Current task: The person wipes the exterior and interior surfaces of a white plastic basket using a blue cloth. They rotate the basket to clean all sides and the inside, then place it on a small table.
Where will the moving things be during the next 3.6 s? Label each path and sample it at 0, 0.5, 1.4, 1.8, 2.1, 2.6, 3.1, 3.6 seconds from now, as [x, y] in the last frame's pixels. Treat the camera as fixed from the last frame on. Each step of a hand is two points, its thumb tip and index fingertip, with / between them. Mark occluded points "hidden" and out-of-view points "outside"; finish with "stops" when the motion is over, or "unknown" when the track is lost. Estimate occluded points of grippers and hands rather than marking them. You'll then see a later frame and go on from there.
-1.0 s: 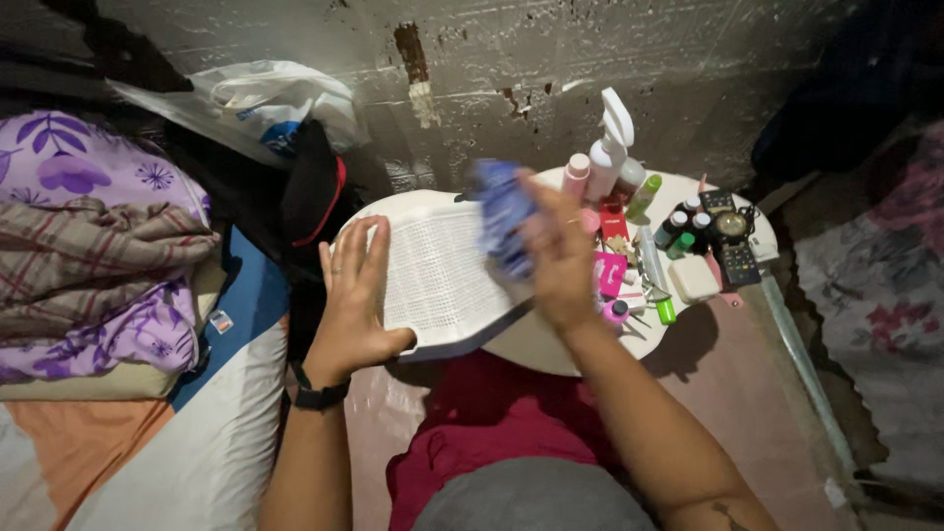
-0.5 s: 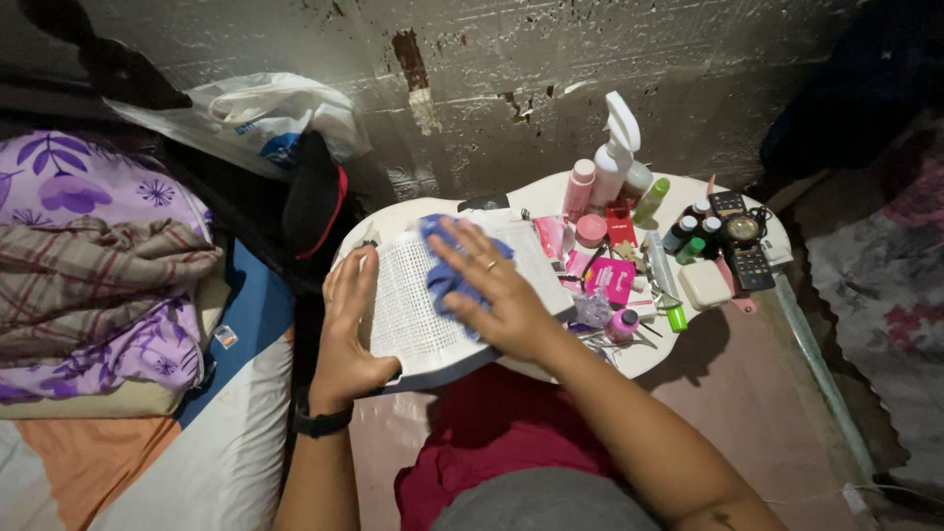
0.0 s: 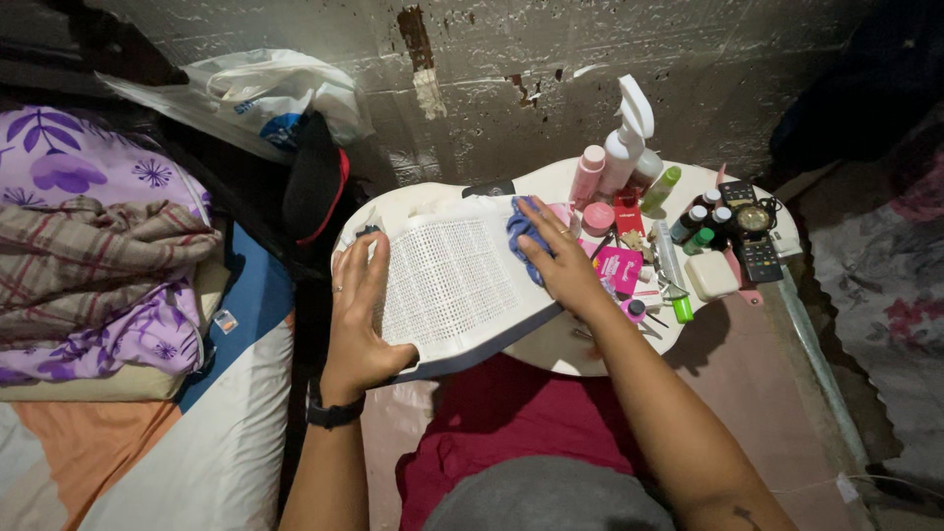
white perforated plastic basket: [454, 289] [459, 278] [467, 277] [463, 282] [464, 280] [474, 280] stops
blue cloth: [529, 236] [571, 232] [472, 242] [513, 222] [537, 214] [571, 215] [450, 261] [469, 253]
left hand: [406, 339]/[384, 239] [413, 334]/[394, 236] [409, 339]/[389, 246] [410, 344]/[388, 249] [407, 347]/[389, 250] [410, 344]/[402, 245] stops
right hand: [521, 243]/[521, 205] [568, 207]/[577, 190] [459, 290]/[454, 232] [500, 254]/[505, 206] [525, 232]/[534, 193] [566, 225]/[570, 196] [447, 319]/[431, 260] [461, 302]/[454, 245]

